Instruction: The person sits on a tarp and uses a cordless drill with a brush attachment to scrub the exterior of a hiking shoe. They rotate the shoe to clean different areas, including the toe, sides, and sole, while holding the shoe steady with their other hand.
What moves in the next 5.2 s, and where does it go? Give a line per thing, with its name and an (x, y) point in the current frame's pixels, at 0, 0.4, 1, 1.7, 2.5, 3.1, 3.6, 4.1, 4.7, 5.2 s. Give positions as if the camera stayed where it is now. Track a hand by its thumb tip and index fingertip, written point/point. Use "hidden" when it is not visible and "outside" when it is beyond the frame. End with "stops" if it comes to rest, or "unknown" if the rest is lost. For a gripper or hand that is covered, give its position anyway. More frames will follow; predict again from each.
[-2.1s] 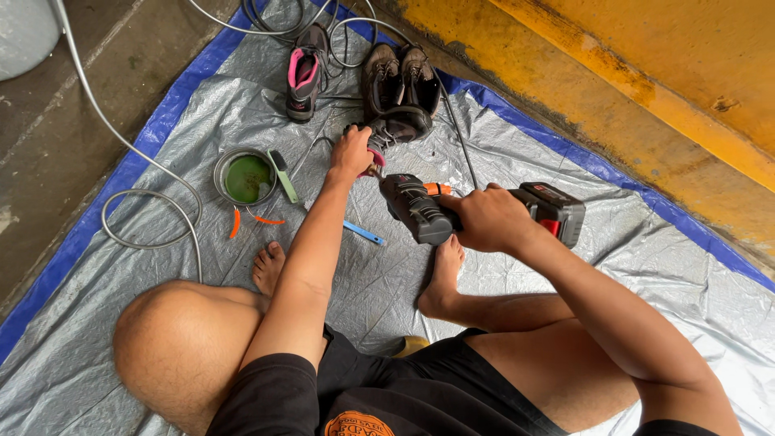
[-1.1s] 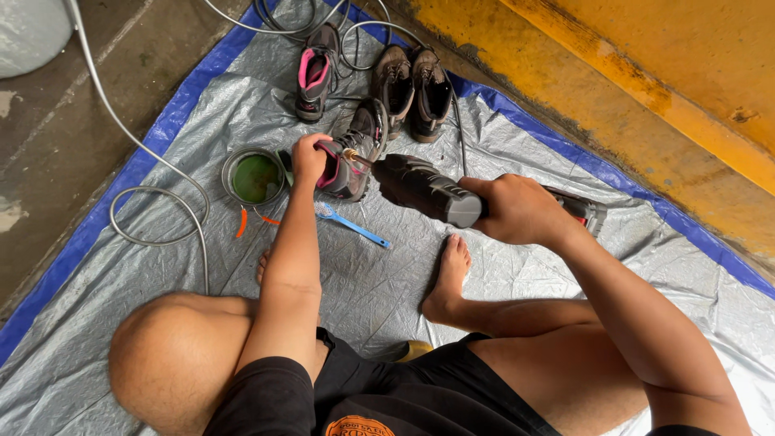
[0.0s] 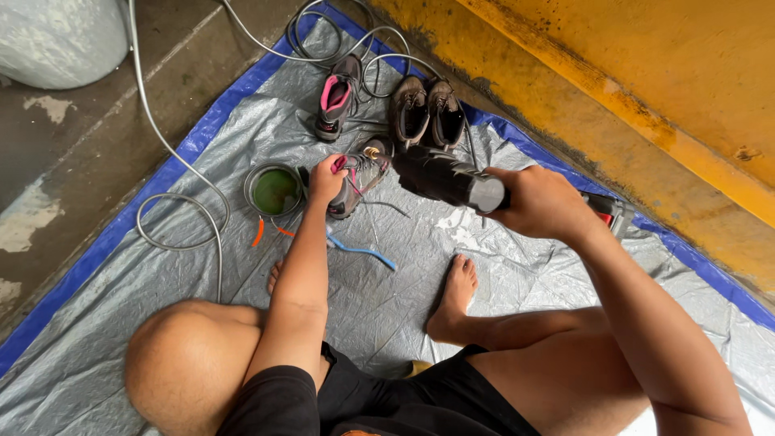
grey hiking shoe with pink lining: (358, 176) (351, 175) (349, 185) (353, 181) (359, 163) stops
black cordless drill-style washer gun: (480, 190) (434, 173) (435, 168) (455, 169) (462, 168) (466, 170) (448, 187) (441, 192) (450, 182) (454, 175)
left hand: (348, 169)/(344, 154) (341, 163)/(343, 134) (342, 178)/(346, 150) (341, 178)/(343, 150) (350, 172)/(341, 147) (343, 172)/(332, 146) (340, 169)/(328, 144) (343, 168)/(330, 142) (346, 168)/(330, 138) (348, 172)/(334, 144)
right hand: (480, 217)/(479, 177) (438, 192)/(427, 165) (438, 184)/(427, 160) (450, 188)/(449, 167) (459, 185)/(461, 169) (456, 193)/(462, 173) (447, 205)/(447, 191) (442, 209)/(443, 195) (445, 202)/(447, 185) (445, 194)/(451, 176)

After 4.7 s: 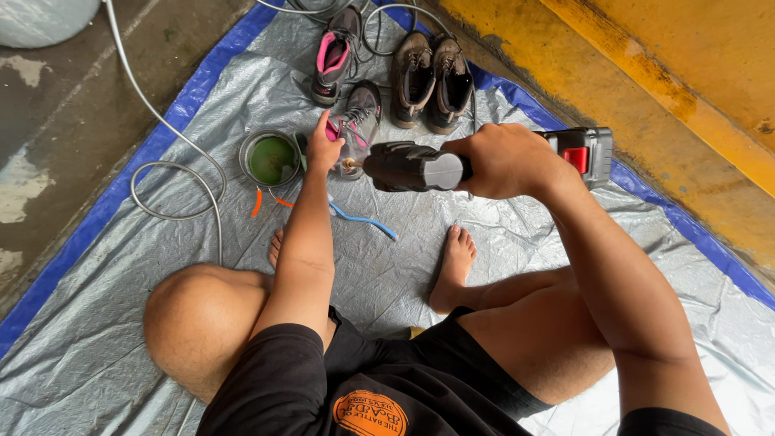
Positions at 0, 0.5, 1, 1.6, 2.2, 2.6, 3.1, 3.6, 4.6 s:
black cordless drill-style washer gun: (458, 168) (462, 159) (442, 163) (458, 154) (469, 142) (463, 137) (479, 145) (472, 140) (469, 135)
left hand: (348, 140)/(331, 107) (350, 143)/(334, 113) (362, 145)/(351, 121) (338, 144)/(344, 120) (357, 154)/(351, 124) (346, 151)/(341, 105) (321, 139)/(310, 105) (320, 135)/(322, 103) (339, 137)/(327, 104)
right hand: (451, 190)/(455, 171) (452, 180)/(459, 160) (443, 183)/(437, 160) (453, 175)/(451, 148) (463, 164)/(465, 139) (456, 160)/(461, 138) (469, 170)/(477, 150) (463, 165)/(470, 147) (457, 158)/(464, 136)

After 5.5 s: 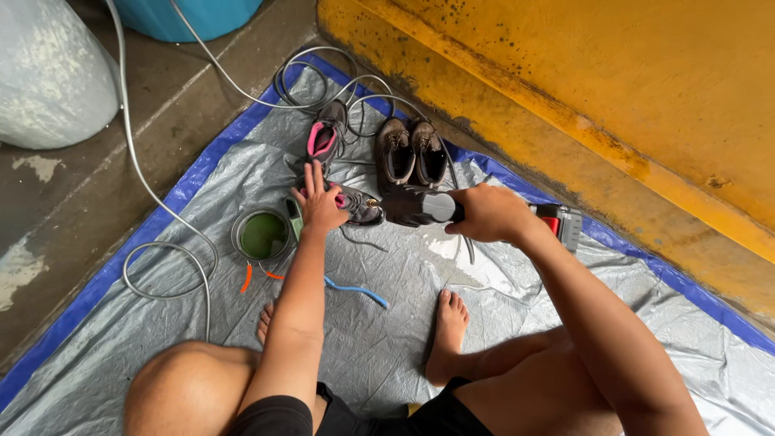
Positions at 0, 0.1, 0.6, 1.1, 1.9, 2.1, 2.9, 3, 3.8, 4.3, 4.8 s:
grey hiking shoe with pink lining: (354, 205) (355, 209) (333, 218) (333, 210) (330, 211) (330, 213) (342, 213) (341, 214) (331, 216) (333, 216) (340, 217)
black cordless drill-style washer gun: (452, 208) (454, 210) (459, 211) (446, 227) (456, 227) (463, 224) (465, 229) (466, 236) (447, 222) (451, 220) (453, 214)
left hand: (344, 207)/(340, 194) (353, 195)/(336, 194) (317, 192)/(318, 183) (329, 195)/(319, 177) (315, 207)/(315, 192) (307, 226)/(306, 212) (331, 216)/(316, 194) (331, 209)/(315, 188) (321, 208)/(310, 201) (324, 199)/(306, 200) (337, 197)/(319, 193)
right hand: (444, 232)/(448, 211) (447, 232)/(449, 210) (450, 233)/(448, 205) (444, 244)/(441, 226) (453, 248)/(449, 227) (460, 242)/(454, 221) (466, 246)/(462, 228) (466, 253)/(463, 234) (449, 238)/(439, 217) (447, 239)/(443, 217) (449, 234)/(446, 208)

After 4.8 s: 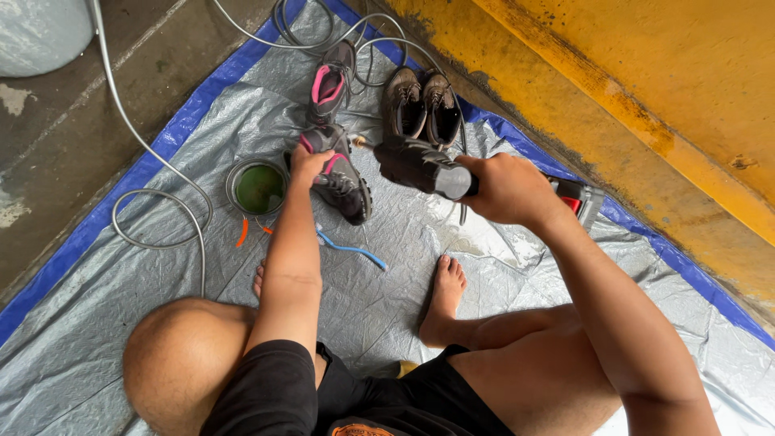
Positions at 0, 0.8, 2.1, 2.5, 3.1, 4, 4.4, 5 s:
grey hiking shoe with pink lining: (338, 173) (341, 153) (336, 127) (340, 139) (324, 145) (320, 147) (319, 145) (338, 140)
black cordless drill-style washer gun: (463, 180) (484, 186) (493, 199) (472, 207) (418, 215) (430, 233) (434, 233) (439, 222)
left hand: (336, 151)/(317, 146) (334, 146)/(335, 105) (312, 132)/(313, 111) (345, 158)/(328, 130) (335, 162)/(322, 120) (327, 158)/(323, 122) (322, 158)/(321, 125) (334, 160)/(345, 123)
right hand: (456, 202)/(455, 173) (484, 211)/(476, 167) (489, 223)/(482, 177) (477, 230)/(461, 186) (420, 239)/(413, 200) (441, 259)/(425, 221) (446, 257)/(426, 216) (450, 246)/(438, 209)

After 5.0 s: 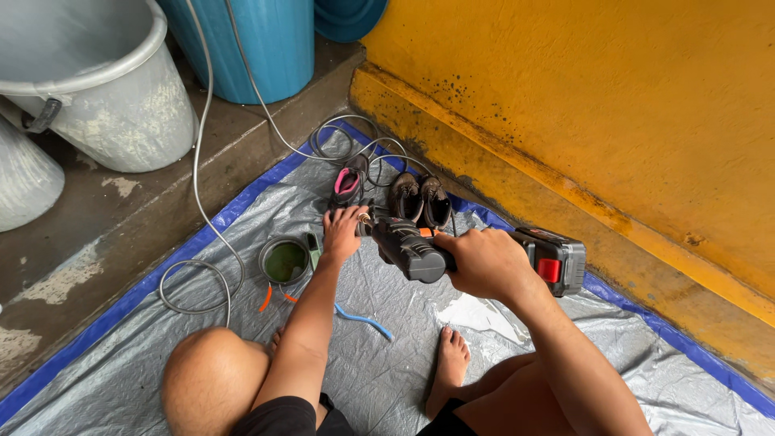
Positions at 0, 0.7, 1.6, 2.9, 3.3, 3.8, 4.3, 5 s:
grey hiking shoe with pink lining: (360, 220) (355, 240) (356, 233) stops
black cordless drill-style washer gun: (441, 254) (443, 264) (425, 271) (421, 290) (426, 288) (431, 280) (446, 271) (448, 274)
left hand: (355, 236)/(366, 207) (358, 271)/(345, 243) (353, 251)/(341, 241) (360, 254)/(342, 241) (356, 257)/(341, 243) (358, 262)/(341, 245) (362, 260)/(346, 245) (352, 259)/(336, 246)
right hand: (450, 271)/(439, 246) (449, 277)/(438, 258) (432, 284)/(420, 267) (438, 301)/(417, 282) (445, 299)/(423, 281) (447, 291)/(428, 272) (457, 277)/(441, 261) (462, 285)/(439, 260)

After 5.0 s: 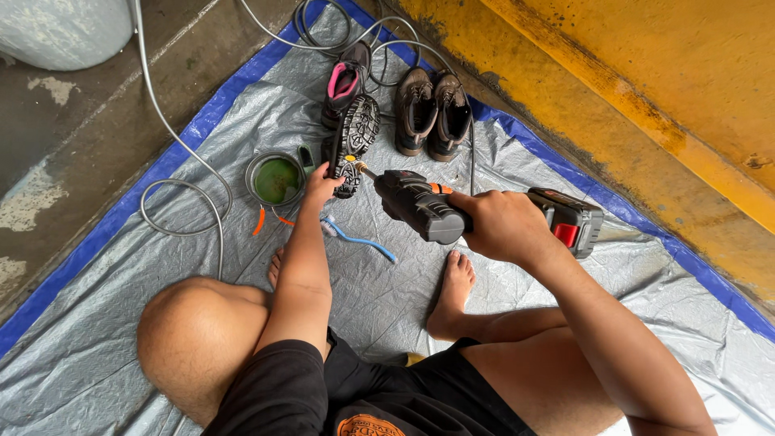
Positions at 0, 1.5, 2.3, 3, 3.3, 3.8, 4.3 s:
black cordless drill-style washer gun: (458, 217) (463, 182) (467, 189) (459, 195) (463, 195) (460, 202) (454, 187)
left hand: (348, 177)/(330, 160) (351, 178)/(332, 163) (351, 177)/(334, 162) (341, 160)/(349, 145) (341, 158)/(347, 145) (351, 155)/(319, 161) (369, 148)/(340, 142)
right hand: (474, 231)/(447, 197) (477, 199)/(466, 173) (472, 209)/(464, 179) (462, 213)/(454, 186) (465, 216)/(460, 190) (460, 223)/(453, 189) (456, 207)/(448, 179)

